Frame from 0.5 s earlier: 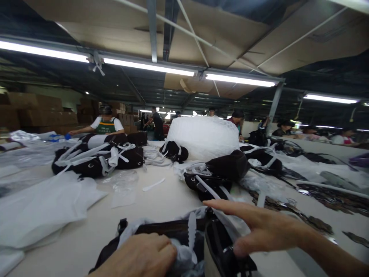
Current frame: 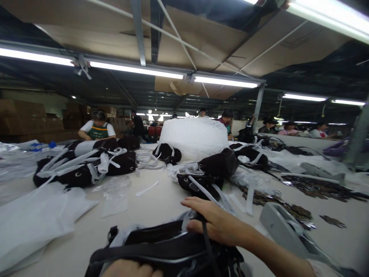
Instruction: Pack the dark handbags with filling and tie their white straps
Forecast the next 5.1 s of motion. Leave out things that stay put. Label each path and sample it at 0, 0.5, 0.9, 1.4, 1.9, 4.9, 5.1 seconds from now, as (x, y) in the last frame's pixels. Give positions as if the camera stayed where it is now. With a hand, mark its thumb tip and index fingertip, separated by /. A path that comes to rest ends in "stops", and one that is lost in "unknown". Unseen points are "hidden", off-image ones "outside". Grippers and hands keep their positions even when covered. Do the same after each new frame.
black handbag with white-wrapped straps: (167, 252) (188, 248) (185, 254) (198, 256) (195, 251) (149, 252) (158, 266)
right hand: (189, 224)/(183, 201) (223, 196)/(220, 208) (212, 196)/(207, 206) (208, 203)/(197, 196) (216, 199)/(202, 192) unknown

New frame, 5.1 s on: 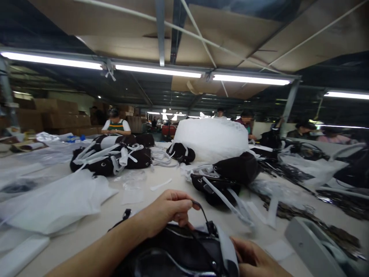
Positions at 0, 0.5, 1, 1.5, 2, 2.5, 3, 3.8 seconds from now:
black handbag with white-wrapped straps: (176, 254) (186, 240) (189, 232) (189, 231) (190, 231) (192, 230) (190, 235) (186, 232)
left hand: (197, 203)/(200, 208) (167, 188)/(169, 185) (133, 187)/(135, 190) (140, 193)/(147, 202) (170, 190)/(165, 200) (174, 190)/(175, 187) (172, 195)/(170, 194) (174, 189)/(169, 187)
right hand: (228, 269)/(237, 265) (242, 222)/(253, 227) (243, 217)/(242, 220) (242, 227)/(236, 212) (249, 250)/(233, 222) (252, 254)/(236, 225) (244, 216)/(250, 208) unknown

